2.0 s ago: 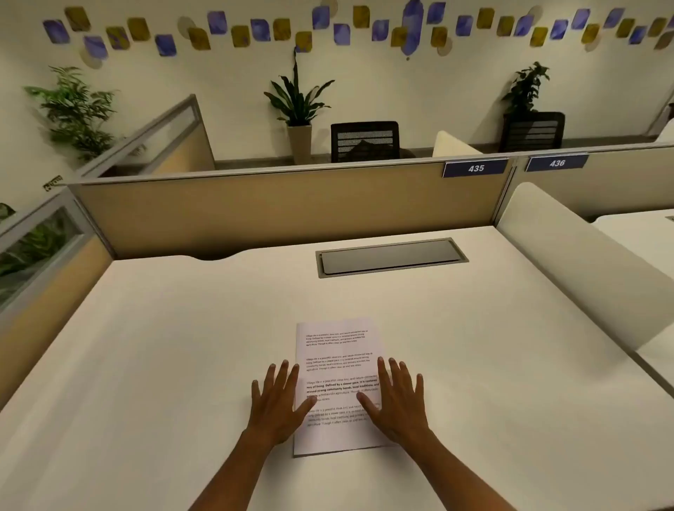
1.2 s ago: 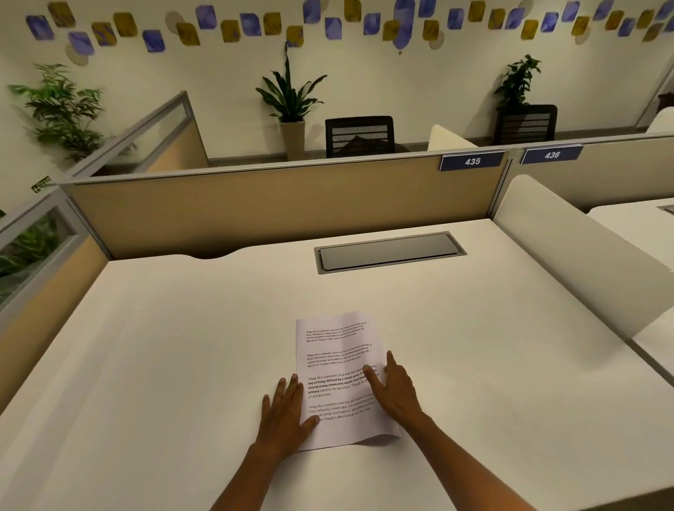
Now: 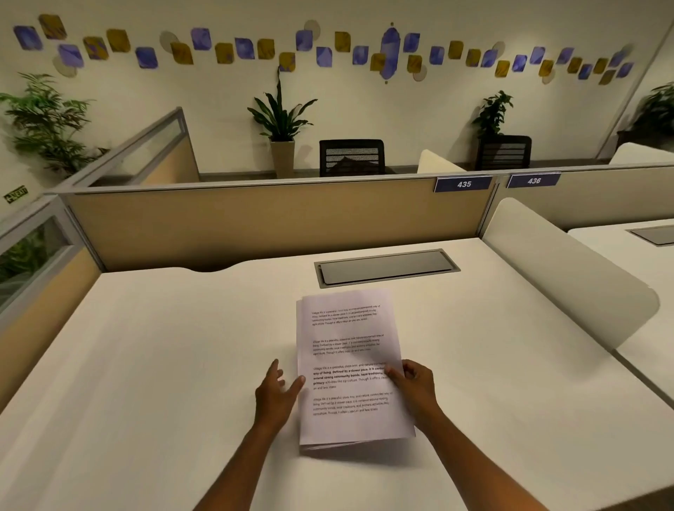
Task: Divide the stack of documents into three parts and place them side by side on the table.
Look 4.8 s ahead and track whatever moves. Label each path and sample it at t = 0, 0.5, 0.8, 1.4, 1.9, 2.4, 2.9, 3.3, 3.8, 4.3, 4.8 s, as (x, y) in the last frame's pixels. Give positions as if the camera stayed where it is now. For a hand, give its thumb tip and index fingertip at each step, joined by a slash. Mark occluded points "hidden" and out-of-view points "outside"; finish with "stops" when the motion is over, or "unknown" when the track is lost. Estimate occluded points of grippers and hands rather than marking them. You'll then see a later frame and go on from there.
printed white paper sheet: (352, 367) (347, 367) (368, 362) (441, 327) (458, 352) (457, 360) (465, 354) stops
printed white paper sheet: hidden hidden (307, 361) (347, 338) (339, 345) (352, 349) (369, 343) (374, 342) (352, 336) (349, 361) (354, 375)
printed white paper sheet: hidden hidden hidden hidden hidden hidden hidden hidden (291, 350) (242, 361) (225, 374)
left hand: (304, 380)/(276, 363) (296, 379)/(303, 381) (311, 373)/(316, 379) (320, 344)/(321, 346) (315, 351)/(316, 354) (328, 355)/(329, 356) (342, 350)/(344, 353) (343, 349)/(345, 350) (289, 352)/(294, 357) (207, 370)/(211, 372) (184, 386)/(187, 385)
right hand: (384, 368)/(390, 378) (380, 371)/(378, 376) (404, 365)/(403, 371) (475, 332)/(475, 338) (491, 345)/(491, 346) (496, 347)/(505, 336) (432, 330)/(429, 328) (410, 333)/(415, 342) (389, 333)/(392, 350) (383, 357)/(390, 363) (386, 368)/(402, 359)

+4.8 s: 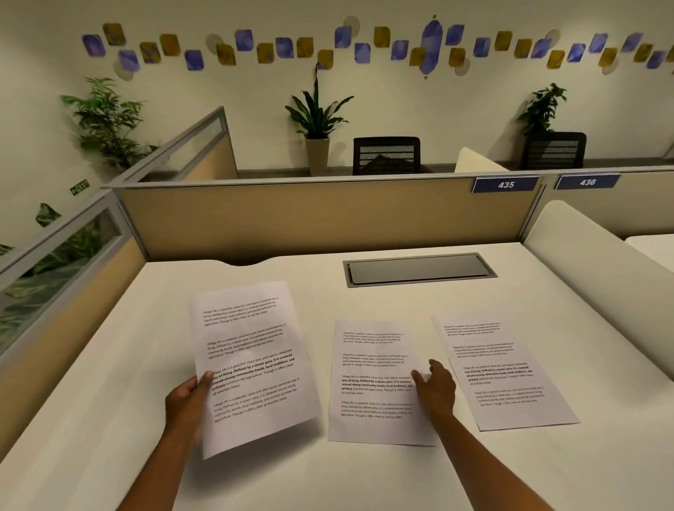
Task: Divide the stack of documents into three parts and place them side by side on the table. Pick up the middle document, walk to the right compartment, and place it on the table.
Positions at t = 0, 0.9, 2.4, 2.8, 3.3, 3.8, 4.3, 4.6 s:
printed white paper sheet: (252, 366) (279, 369) (246, 387) (247, 376) stops
left hand: (213, 375)/(216, 374) (232, 376)/(237, 378) (211, 425)/(199, 400) (228, 407)/(215, 378) (334, 381)/(322, 344) (442, 381)/(413, 343) (502, 371)/(459, 339) (505, 381)/(464, 347)
right hand: (412, 374)/(429, 366) (319, 375)/(316, 372) (269, 418)/(278, 391) (295, 393)/(307, 368) (382, 375)/(402, 355) (488, 383)/(502, 369) (546, 370)/(546, 350) (523, 375)/(542, 351)

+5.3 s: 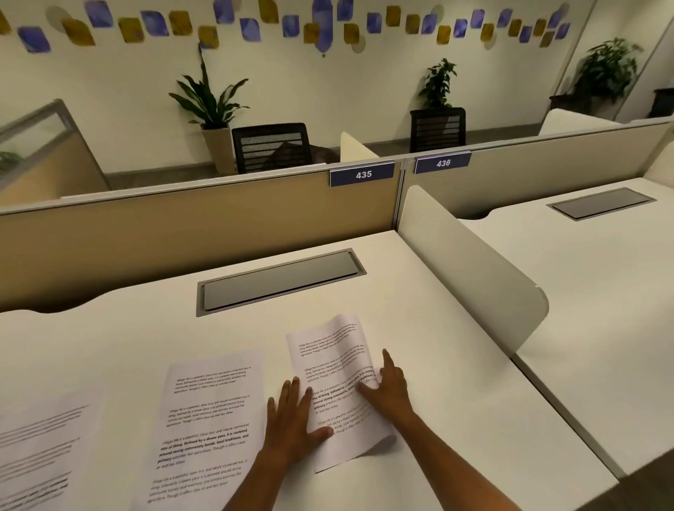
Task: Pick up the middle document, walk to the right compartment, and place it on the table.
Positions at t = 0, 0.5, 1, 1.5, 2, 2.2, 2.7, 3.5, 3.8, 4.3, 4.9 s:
printed white paper sheet: (339, 388) (329, 385) (348, 391) (392, 378) (511, 438) (595, 455) outside outside outside outside (651, 272)
left hand: (335, 425)/(308, 382) (339, 429)/(309, 385) (333, 428)/(312, 384) (350, 402)/(338, 377) (451, 432)/(452, 434) (533, 443)/(534, 447) outside outside outside (658, 277)/(663, 279) (659, 275)/(653, 270)
right hand: (353, 382)/(386, 349) (347, 361)/(350, 365) (377, 374)/(374, 374) (428, 400)/(432, 398) (573, 471)/(569, 475) outside/(672, 501) outside outside outside outside outside

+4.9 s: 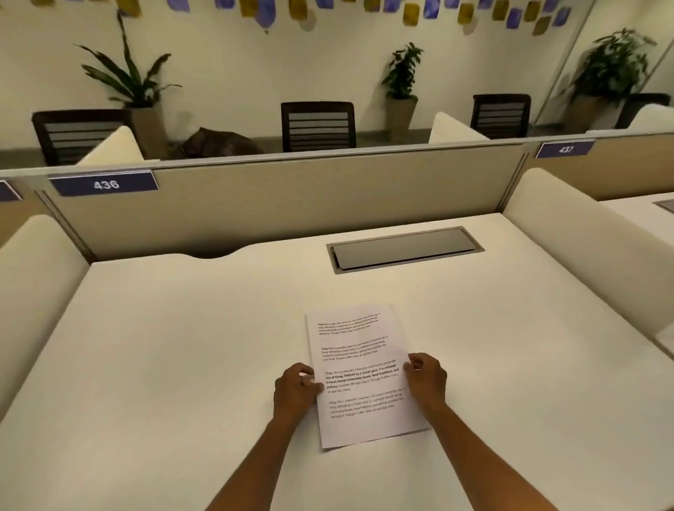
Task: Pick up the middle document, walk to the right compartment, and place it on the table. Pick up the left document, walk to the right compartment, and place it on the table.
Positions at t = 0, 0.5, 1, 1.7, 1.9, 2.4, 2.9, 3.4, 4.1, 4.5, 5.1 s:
left hand: (321, 391)/(314, 381) (332, 395)/(313, 364) (321, 391)/(302, 362) outside outside outside outside outside outside outside outside
right hand: (409, 366)/(409, 360) (402, 371)/(403, 359) (398, 370)/(407, 352) outside/(261, 455) outside outside outside outside outside outside outside

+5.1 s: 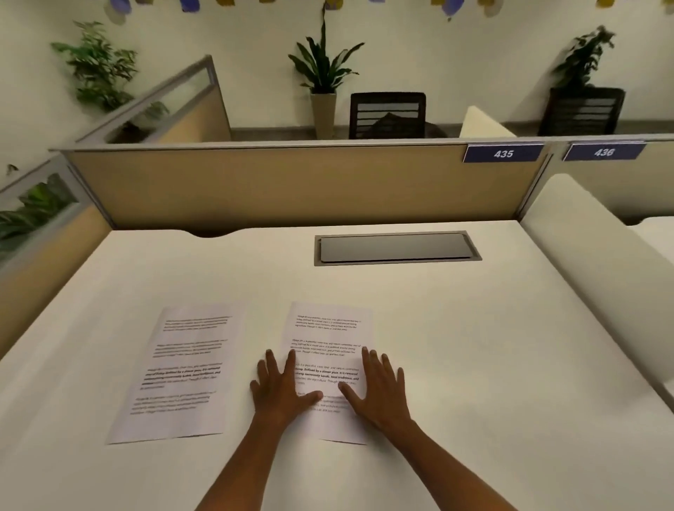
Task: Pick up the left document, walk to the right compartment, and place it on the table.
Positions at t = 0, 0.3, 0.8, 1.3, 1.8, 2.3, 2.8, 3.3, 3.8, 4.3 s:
printed white paper sheet: (327, 369) (325, 369) (317, 364) (350, 370) (444, 408) outside outside outside outside outside
left hand: (322, 392)/(289, 349) (324, 393)/(304, 352) (325, 391)/(304, 351) (327, 380)/(314, 352) (400, 396)/(398, 386) outside outside outside outside outside
right hand: (344, 382)/(367, 346) (333, 371)/(361, 342) (313, 353)/(343, 330) (382, 370)/(379, 373) (486, 429)/(487, 426) outside outside outside outside outside

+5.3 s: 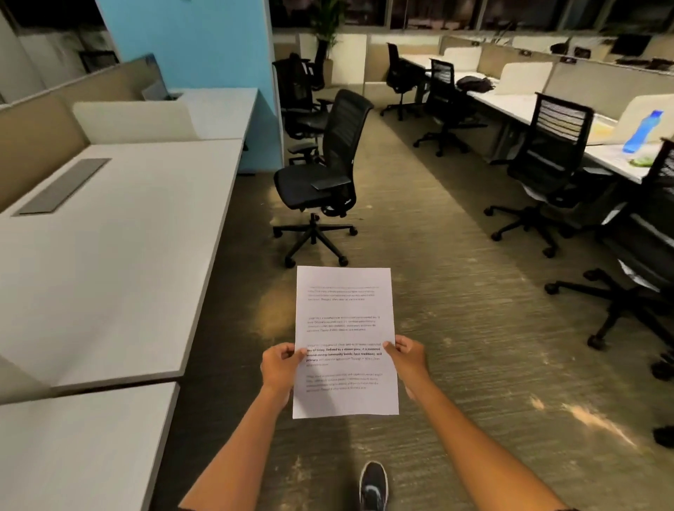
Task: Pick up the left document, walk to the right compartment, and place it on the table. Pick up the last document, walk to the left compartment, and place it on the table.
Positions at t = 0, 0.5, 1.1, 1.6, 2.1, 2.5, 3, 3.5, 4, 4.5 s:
printed white paper sheet: (345, 342) (305, 250) (240, 203) (190, 199) (156, 201) (148, 204) stops
left hand: (305, 351)/(306, 356) (277, 256)/(278, 260) (219, 214)/(220, 214) (175, 208)/(173, 211) (150, 207)/(136, 207) (144, 208)/(123, 209) (162, 212)/(135, 215) (159, 208)/(132, 212) (146, 210)/(115, 216) (150, 257)/(116, 274)
right hand: (384, 347)/(384, 345) (333, 243)/(333, 241) (264, 192)/(263, 191) (210, 180)/(208, 181) (168, 180)/(165, 180) (159, 182)/(153, 182) (162, 198)/(153, 196) (156, 189)/(147, 192) (141, 201)/(124, 194) (137, 249)/(104, 245)

